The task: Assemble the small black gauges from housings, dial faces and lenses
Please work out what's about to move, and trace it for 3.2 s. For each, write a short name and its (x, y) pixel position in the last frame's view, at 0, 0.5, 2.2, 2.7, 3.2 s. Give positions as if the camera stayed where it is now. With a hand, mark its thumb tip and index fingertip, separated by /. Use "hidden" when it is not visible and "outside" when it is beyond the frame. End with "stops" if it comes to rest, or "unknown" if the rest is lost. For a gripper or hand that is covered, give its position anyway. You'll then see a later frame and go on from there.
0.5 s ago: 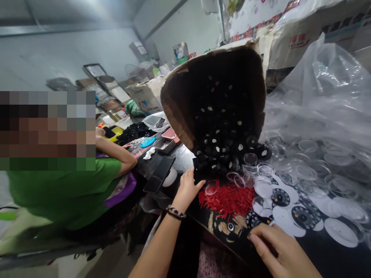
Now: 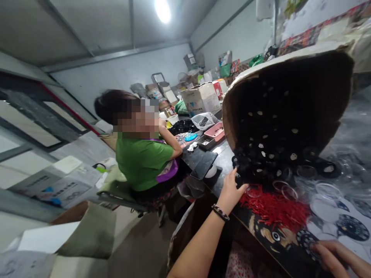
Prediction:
black round gauge housing: hidden (237, 182) (284, 231) (282, 233) (286, 230)
black printed dial face: (312, 238) (307, 239) (327, 244) (321, 243) (314, 243)
left hand: (247, 182)/(241, 169) (242, 189)/(236, 175) (276, 223)/(288, 224) (266, 222)/(282, 224) (276, 224)/(281, 215)

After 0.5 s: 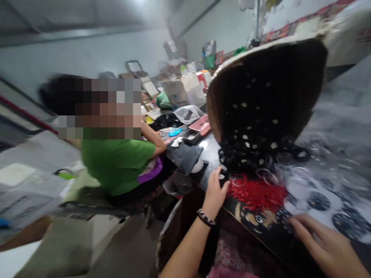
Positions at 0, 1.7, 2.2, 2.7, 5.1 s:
black round gauge housing: (223, 175) (266, 215) (264, 218) (267, 214) hidden
black printed dial face: (285, 219) (300, 221) (295, 221) (290, 222) hidden
left hand: (227, 181)/(221, 168) (258, 209)/(269, 208) (250, 210)/(263, 210) (258, 211)/(262, 201) unknown
right hand: (294, 227)/(290, 228) (312, 226)/(303, 222) unknown

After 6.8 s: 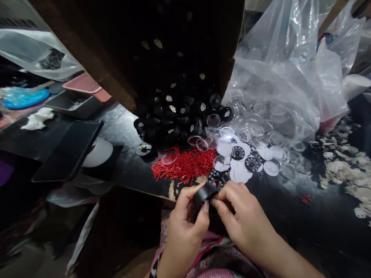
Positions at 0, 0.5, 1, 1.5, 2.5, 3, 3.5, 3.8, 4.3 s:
black round gauge housing: (205, 195) (209, 189) (214, 186) (218, 183) (212, 192) (216, 198) (140, 229) hidden hidden
black round gauge housing: (144, 150) (144, 150) (144, 150) (144, 150) (144, 150) (144, 150) (144, 150) (143, 152) (197, 197)
black printed dial face: (203, 187) (211, 187) (215, 185) (218, 182) (212, 192) hidden hidden hidden hidden
clear round lens: hidden hidden (263, 164) (220, 179) (212, 191) hidden hidden hidden hidden
left hand: (208, 199)/(206, 190) (207, 194)/(206, 181) unknown
right hand: (217, 199)/(219, 209) (216, 191)/(213, 194) (255, 168)/(253, 166) (229, 184)/(225, 171) (216, 181)/(208, 180) (220, 179)/(220, 192) (209, 187)/(205, 188) (199, 199)/(195, 201) (190, 209)/(189, 175)

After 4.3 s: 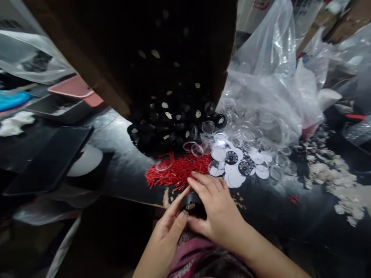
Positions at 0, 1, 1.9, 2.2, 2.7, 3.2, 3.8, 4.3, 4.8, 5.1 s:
black round gauge housing: (192, 203) (200, 198) (201, 207) (167, 209) (165, 199) (175, 197) (195, 190) (196, 197) (197, 194) (200, 197)
black printed dial face: (231, 158) (218, 181) (202, 206) (168, 208) (165, 198) (175, 196) (195, 189) (196, 192) (198, 194) (204, 195)
left hand: (183, 208)/(184, 194) (185, 190)/(197, 183) (203, 211)/(203, 194) (169, 211)/(169, 197) (164, 198)/(166, 190) (173, 196)/(178, 189) (195, 194)/(192, 181) (199, 203)/(197, 190) (197, 202)/(196, 184) (198, 202)/(198, 193)
right hand: (185, 215)/(185, 181) (228, 174)/(222, 167) (209, 205)/(209, 200) (194, 191)/(194, 192) (189, 184)/(193, 184) (191, 191)/(191, 193) (203, 195)/(203, 201) (206, 201)/(209, 211) (207, 199)/(203, 200) (208, 198)/(206, 201)

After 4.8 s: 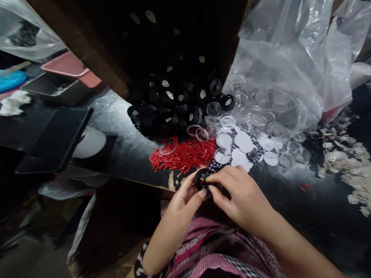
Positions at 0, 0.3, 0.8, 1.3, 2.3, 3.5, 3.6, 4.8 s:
black round gauge housing: (203, 179) (207, 181) (220, 182) (216, 176) hidden hidden hidden hidden
black round gauge housing: (134, 113) (134, 113) (134, 113) (134, 113) (134, 113) (206, 188) (209, 184) (211, 174)
black printed dial face: (204, 179) (211, 180) (220, 182) (216, 176) hidden hidden hidden hidden
clear round lens: hidden hidden (272, 156) (216, 174) hidden hidden hidden hidden
small red gauge needle: (204, 182) (210, 182) (219, 181) hidden hidden hidden hidden hidden
left hand: (203, 186)/(202, 169) (204, 186)/(204, 178) (213, 183)/(213, 173) (209, 174)/(217, 172) (146, 205)/(143, 190) (204, 187)/(206, 171) (206, 186)/(207, 173) (206, 177)/(209, 166)
right hand: (214, 184)/(210, 184) (214, 183)/(212, 186) (273, 152)/(274, 138) (221, 188)/(215, 173) (213, 176)/(212, 186) (242, 149)/(246, 136) (244, 143)/(246, 132) (220, 169)/(224, 178)

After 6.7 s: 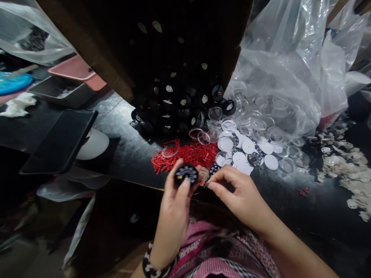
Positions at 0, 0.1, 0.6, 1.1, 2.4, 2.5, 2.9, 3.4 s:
black round gauge housing: hidden (201, 176) (203, 180) (205, 183) (194, 172) (197, 175) (212, 184) hidden
black printed dial face: hidden (201, 175) (206, 181) (208, 184) (194, 172) (197, 175) hidden hidden
right hand: (211, 182)/(211, 187) (211, 182)/(211, 187) (214, 186)/(215, 193) (214, 190)/(221, 201) (202, 179)/(197, 176) (205, 172)/(203, 172) (212, 163)/(217, 180) (220, 186)/(227, 154)

